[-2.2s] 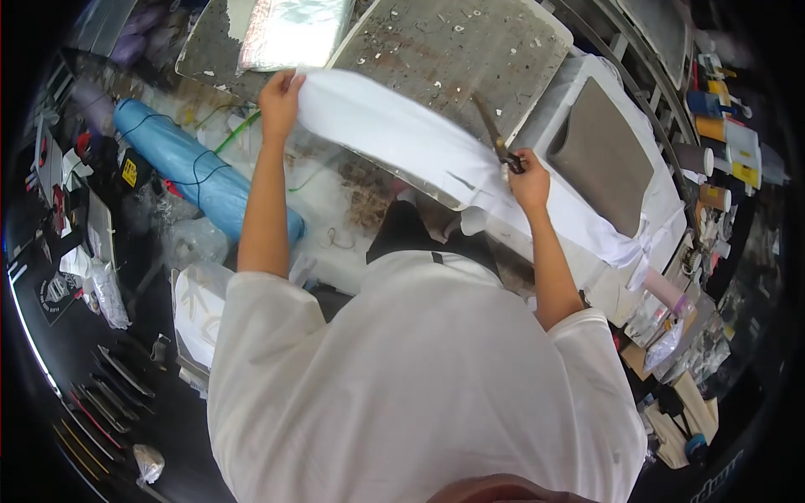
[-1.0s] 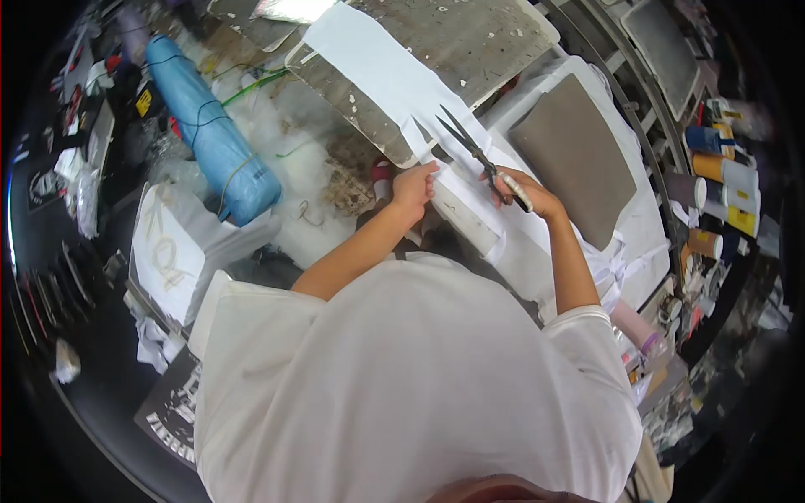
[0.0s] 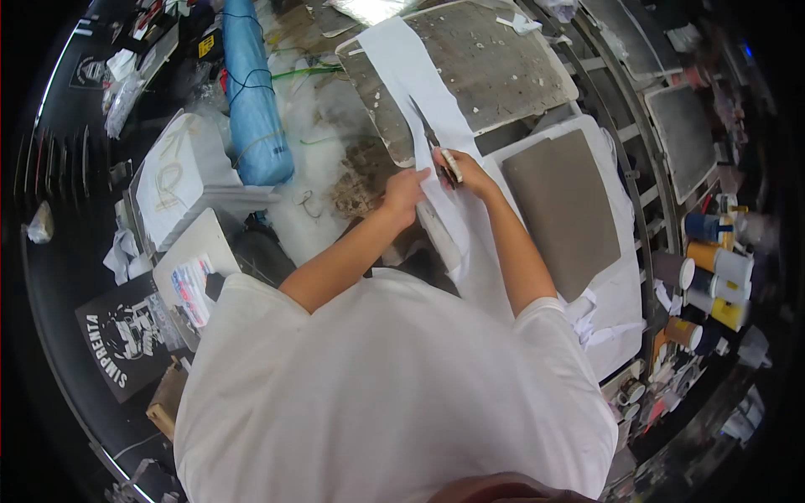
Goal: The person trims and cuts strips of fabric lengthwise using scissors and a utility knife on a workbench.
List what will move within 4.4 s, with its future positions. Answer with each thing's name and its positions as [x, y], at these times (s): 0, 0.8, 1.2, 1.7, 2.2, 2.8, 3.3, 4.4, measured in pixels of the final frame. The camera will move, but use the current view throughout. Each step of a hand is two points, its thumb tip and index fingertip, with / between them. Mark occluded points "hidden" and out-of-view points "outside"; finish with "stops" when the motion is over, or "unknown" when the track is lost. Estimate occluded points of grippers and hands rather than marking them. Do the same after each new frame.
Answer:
large metal scissors: [438, 148] [427, 133] [426, 132] [426, 132] [428, 133] [422, 128] [421, 131] [422, 123]
wide white fabric piece: [460, 141] [449, 129] [451, 128] [451, 129] [449, 127] [446, 119] stops
narrow white fabric strip: [430, 186] [426, 172] [424, 164] [421, 157] [419, 155] [416, 154] [412, 146] [414, 147]
left hand: [430, 169]/[429, 171] [417, 141]/[412, 139] [409, 112]/[409, 114] [408, 112]/[396, 111] [410, 115]/[409, 118] [407, 115]/[408, 118] [408, 67]/[404, 58] [409, 114]/[402, 118]
right hand: [436, 150]/[437, 170] [425, 140]/[432, 157] [424, 140]/[431, 160] [424, 139]/[431, 159] [425, 140]/[431, 158] [417, 128]/[422, 149] [417, 135]/[420, 149] [418, 128]/[423, 147]

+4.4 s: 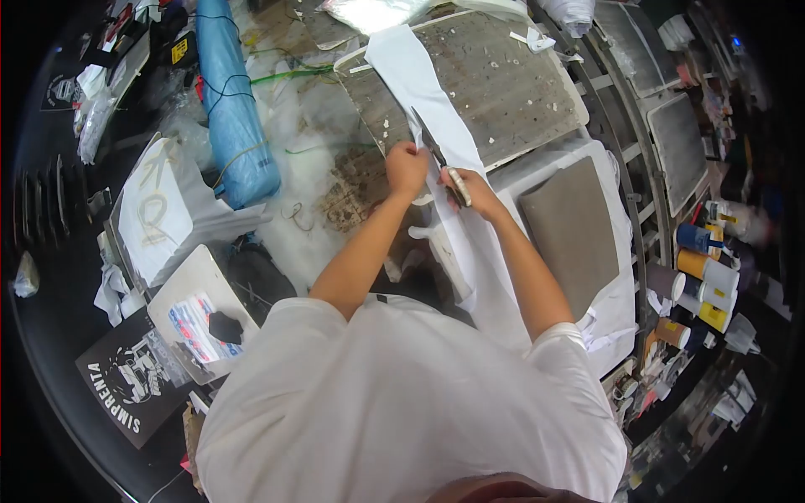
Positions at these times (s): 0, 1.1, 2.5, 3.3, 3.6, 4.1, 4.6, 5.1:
large metal scissors: [443, 163] [445, 160] [435, 164] [412, 135] [406, 131] [394, 115] [383, 105] [383, 102]
wide white fabric piece: [463, 156] [464, 156] [457, 151] [460, 192] stops
narrow white fabric strip: [431, 186] [428, 185] [422, 187] [419, 171] [413, 164] stops
left hand: [424, 148]/[416, 151] [365, 38]/[359, 42] [421, 166]/[408, 166] [423, 169]/[411, 169] [422, 169]/[409, 168] [420, 171]/[407, 171] [417, 175]/[403, 175] [424, 183]/[409, 181]
right hand: [441, 171]/[443, 188] [443, 172]/[444, 186] [436, 172]/[443, 186] [420, 141]/[429, 161] [415, 143]/[429, 160] [405, 125]/[417, 147] [398, 113]/[410, 135] [395, 109]/[410, 130]

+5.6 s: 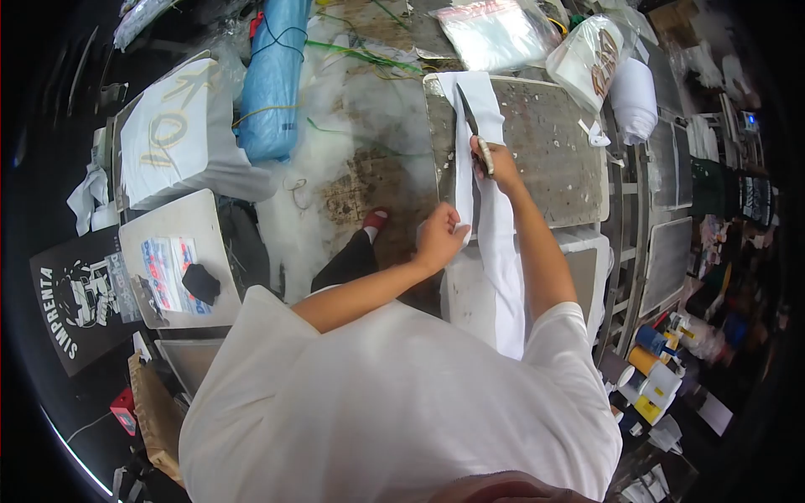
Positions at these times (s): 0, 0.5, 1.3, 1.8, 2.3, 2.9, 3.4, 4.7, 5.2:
large metal scissors: [474, 130] [470, 119] [467, 106] [488, 276] [482, 355] [484, 367] stops
narrow white fabric strip: [464, 201] [462, 201] [447, 207] [453, 226] [579, 318] [572, 371] [553, 354] [515, 357] [527, 328]
left hand: [465, 228]/[454, 221] [463, 228]/[453, 221] [447, 235]/[444, 230] [484, 246]/[498, 242] unknown
right hand: [473, 136]/[476, 161] [469, 119]/[470, 144] [460, 104]/[466, 127] [485, 309]/[499, 289] [487, 366]/[498, 359] [515, 445]/[521, 436] outside/[509, 501] [550, 470]/[557, 466] [523, 376]/[550, 365]

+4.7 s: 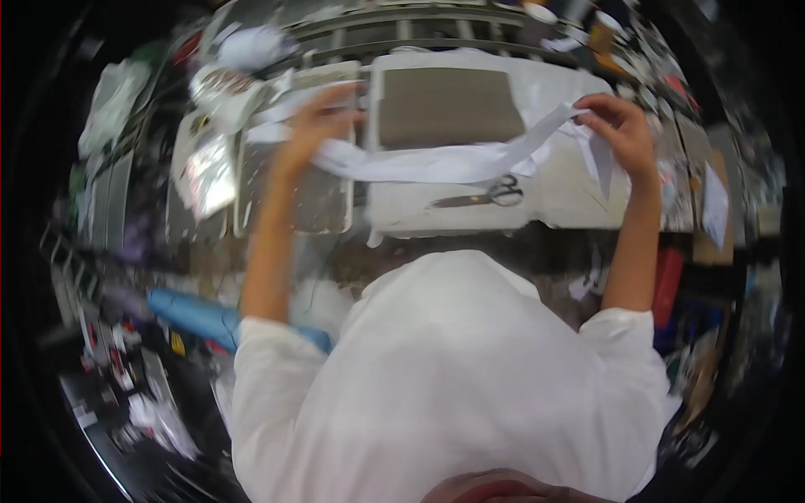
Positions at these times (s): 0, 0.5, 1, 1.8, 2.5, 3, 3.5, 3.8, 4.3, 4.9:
large metal scissors: [484, 197] [484, 197] [484, 197] [484, 197] [510, 165] [506, 189] [499, 197] stops
wide white fabric piece: [409, 161] [409, 161] [409, 161] [409, 161] [409, 161] [409, 161] [409, 161] [403, 186] [391, 179] [358, 162]
narrow white fabric strip: [453, 169] [428, 154] [381, 180] [490, 137] [499, 56] [558, 46] [562, 86] stops
left hand: [352, 120]/[350, 90] [410, 164]/[414, 161] [356, 196]/[355, 185] [510, 136]/[516, 129] [513, 155]/[502, 162] [503, 177]/[505, 187] [399, 172]/[403, 182] [299, 140]/[294, 152] [258, 158]/[257, 158] [211, 165]/[216, 157]
right hand: [584, 122]/[579, 110] [414, 179]/[414, 143] [385, 186]/[373, 161] [506, 144]/[504, 122] [572, 23]/[564, 9] [622, 17]/[622, 8] [515, 204]/[512, 187] [510, 205]/[511, 190] [411, 173]/[413, 162] [440, 137]/[443, 136]

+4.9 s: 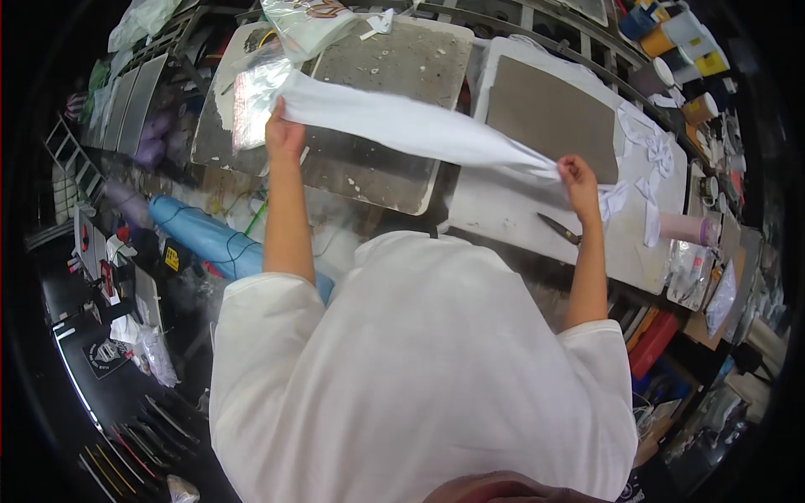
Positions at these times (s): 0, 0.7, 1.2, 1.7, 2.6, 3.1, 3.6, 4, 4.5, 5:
wide white fabric piece: [434, 133] [410, 141] [274, 146] [75, 154] [117, 87] [117, 82] [123, 74] [140, 62] [229, 99] [274, 96]
left hand: [279, 98]/[286, 89] [202, 116]/[211, 104] [161, 138]/[168, 129] unknown
right hand: [558, 167]/[558, 166] [567, 187]/[571, 183] [496, 186]/[504, 177] [89, 89]/[88, 81] [118, 62]/[120, 53] [122, 51]/[119, 45] [118, 43]/[113, 45] [140, 5]/[128, 10] [216, 97]/[216, 85] [334, 95]/[327, 82]

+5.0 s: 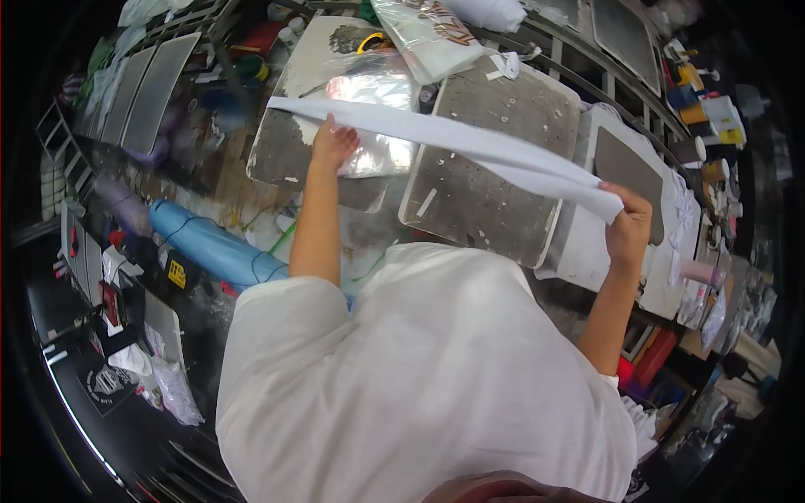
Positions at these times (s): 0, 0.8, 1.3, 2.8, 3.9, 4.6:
wide white fabric piece: [465, 142] [456, 153] [425, 148] [465, 150] [467, 23] [447, 155]
left hand: [332, 115]/[345, 127] [314, 137]/[323, 129] [257, 110]/[263, 103] [245, 124]/[252, 124] [191, 64]/[192, 60] [265, 131]/[260, 124]
right hand: [605, 203]/[598, 186] [596, 176]/[602, 149] [586, 185]/[586, 176] [689, 208]/[684, 193] [732, 134]/[721, 110] [652, 210]/[644, 202]

